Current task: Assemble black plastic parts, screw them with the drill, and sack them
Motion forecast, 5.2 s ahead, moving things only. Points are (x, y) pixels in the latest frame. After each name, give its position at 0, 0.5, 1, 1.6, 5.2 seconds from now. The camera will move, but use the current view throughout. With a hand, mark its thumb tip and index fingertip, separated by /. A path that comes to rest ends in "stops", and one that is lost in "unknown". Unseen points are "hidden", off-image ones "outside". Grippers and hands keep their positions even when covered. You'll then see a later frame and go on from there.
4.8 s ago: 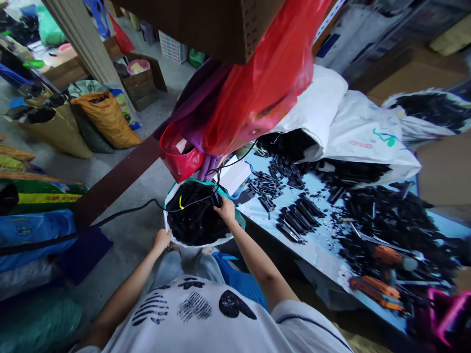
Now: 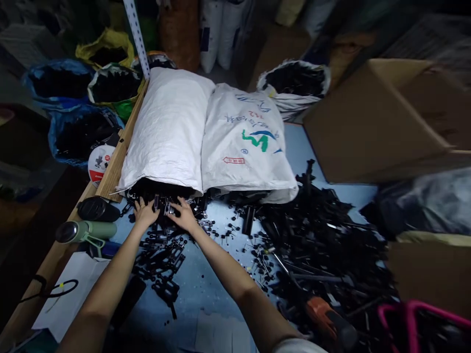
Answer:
white sack with printed logo: (247, 145) (251, 145) (259, 133) (254, 140) (245, 188)
bunch of small black plastic parts: (163, 207) (152, 213) stops
left hand: (157, 208)/(153, 203) (224, 181)/(223, 172) (226, 166)/(225, 169) (220, 169)/(224, 171) outside/(218, 345)
right hand: (172, 213)/(173, 204) (295, 179)/(288, 175) (299, 172)/(292, 173) (295, 184)/(284, 184) outside

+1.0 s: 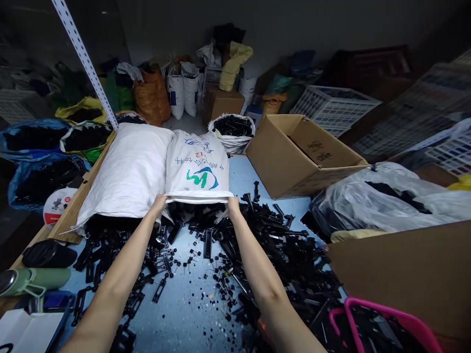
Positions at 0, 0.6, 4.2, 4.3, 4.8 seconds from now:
white sack with printed logo: (197, 169) (192, 174) (192, 214) stops
bunch of long black plastic plates: hidden hidden (198, 330) (198, 330) (187, 338)
left hand: (170, 196)/(171, 199) (163, 199)/(168, 200) outside outside outside
right hand: (226, 195)/(224, 197) (220, 205)/(216, 206) outside outside outside

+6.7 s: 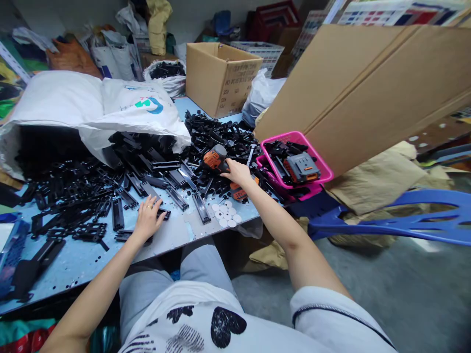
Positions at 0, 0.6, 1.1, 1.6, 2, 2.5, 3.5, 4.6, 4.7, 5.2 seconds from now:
black plastic hinge plate: hidden hidden hidden (140, 200) (152, 200) (148, 211) (167, 217) (168, 220) (165, 212) (156, 214)
small black plastic support arm: hidden hidden hidden hidden hidden (91, 192) (149, 224) (149, 219) stops
left hand: (164, 212)/(162, 201) (171, 210)/(172, 201) (87, 199)/(86, 194) (98, 188)/(95, 186) (99, 188)/(98, 185) (96, 186)/(97, 185) (148, 229)/(150, 222) unknown
right hand: (222, 172)/(227, 160) (197, 182)/(204, 179) (151, 178)/(146, 169) (133, 204)/(135, 197) (145, 199)/(144, 189) (154, 216)/(149, 208) (163, 221)/(159, 210) (158, 211)/(156, 202) (157, 217)/(154, 204) (150, 221)/(147, 206)

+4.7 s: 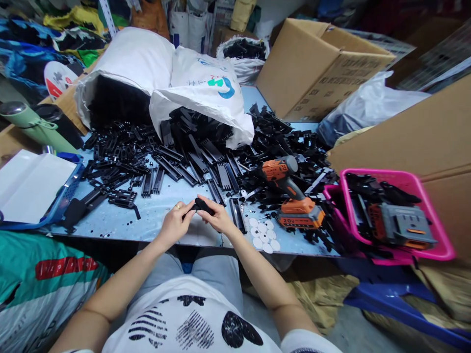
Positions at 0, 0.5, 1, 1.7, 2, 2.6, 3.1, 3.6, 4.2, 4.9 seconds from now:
black plastic hinge plate: (204, 207) (195, 205) (190, 218) (182, 217) (182, 217) (181, 218) (180, 218) (182, 220) stops
small black plastic support arm: (189, 209) (190, 207) hidden hidden hidden hidden hidden hidden hidden (175, 231)
black plastic base plate: hidden hidden hidden (236, 151) (207, 227) (203, 227) (201, 226) (208, 234) (218, 235) (218, 235)
black plastic channel plate: (238, 216) (238, 216) (238, 216) (238, 216) (238, 216) (238, 216) (238, 216) (238, 216) (268, 222) (283, 237)
left hand: (193, 210)/(196, 200) (187, 207)/(190, 196) (190, 219)/(202, 214) (196, 219)/(200, 213) (196, 219)/(199, 213) (203, 235)/(200, 214) (202, 233)/(199, 214) (205, 238)/(201, 224) (238, 198)/(239, 201) (168, 215)/(166, 214)
right hand: (199, 211)/(196, 195) (190, 212)/(190, 195) (238, 147)/(244, 142) (237, 151)/(234, 148) (210, 226)/(211, 219) (206, 231)/(209, 226) (208, 230)/(209, 225) (214, 226)/(217, 222) (269, 220)/(271, 222) (268, 211)/(271, 206)

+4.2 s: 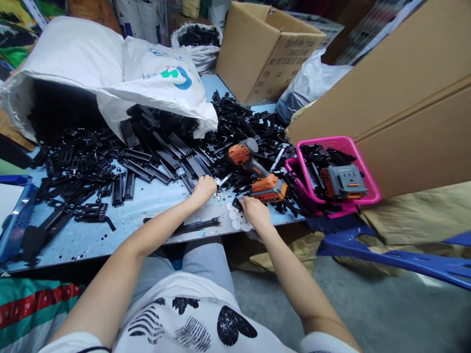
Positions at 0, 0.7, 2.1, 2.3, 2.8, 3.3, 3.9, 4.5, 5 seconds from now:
black plastic hinge plate: (163, 224) (163, 222) (177, 220) (176, 220) (175, 221) (179, 277) (180, 233) hidden hidden
small black plastic support arm: hidden (152, 234) (165, 232) (166, 231) hidden hidden hidden hidden hidden
black plastic base plate: (199, 226) (199, 226) (199, 226) (199, 226) (194, 226) (202, 279) (181, 229) hidden hidden
black plastic hinge plate: hidden hidden hidden hidden hidden hidden hidden (186, 189) (165, 217)
black plastic channel plate: (239, 204) (254, 215) (249, 212) stops
left hand: (211, 187)/(213, 190) (141, 220)/(140, 220) (156, 220)/(160, 216) (157, 220)/(160, 216) (187, 235)/(189, 217) (160, 265)/(172, 267) (168, 260)/(174, 219) (135, 175)/(137, 169) (143, 193)/(141, 186)
right hand: (242, 202)/(244, 203) (240, 194)/(243, 189) (194, 199)/(195, 196) (191, 218)/(190, 214) (195, 232)/(190, 221) (203, 265)/(203, 265) (176, 200)/(172, 188) (187, 188)/(188, 183) (167, 228)/(162, 220)

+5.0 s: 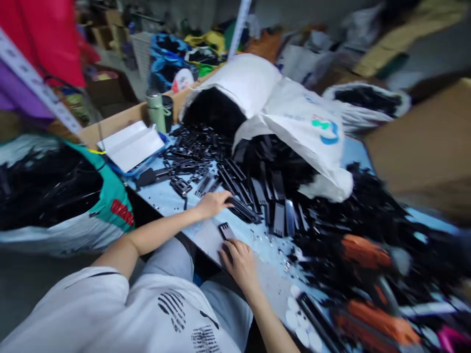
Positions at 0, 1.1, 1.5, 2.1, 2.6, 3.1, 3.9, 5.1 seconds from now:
black plastic hinge plate: (228, 236) (245, 224) (253, 225) (231, 227) (221, 233) (222, 232) (218, 235) (221, 236)
black plastic base plate: hidden hidden hidden hidden (282, 230) (245, 264) (243, 259) hidden
left hand: (229, 203)/(229, 196) (241, 229)/(250, 216) (250, 226)/(262, 217) (227, 234)/(240, 231) (226, 237)/(240, 239) (232, 242)/(240, 240) (238, 262)/(239, 246) (329, 304)/(321, 301)
right hand: (224, 247)/(224, 236) (246, 235)/(252, 215) (253, 237)/(268, 218) (314, 203)/(315, 203) (282, 241)/(279, 233) (247, 273)/(249, 266) (253, 269)/(257, 267) outside

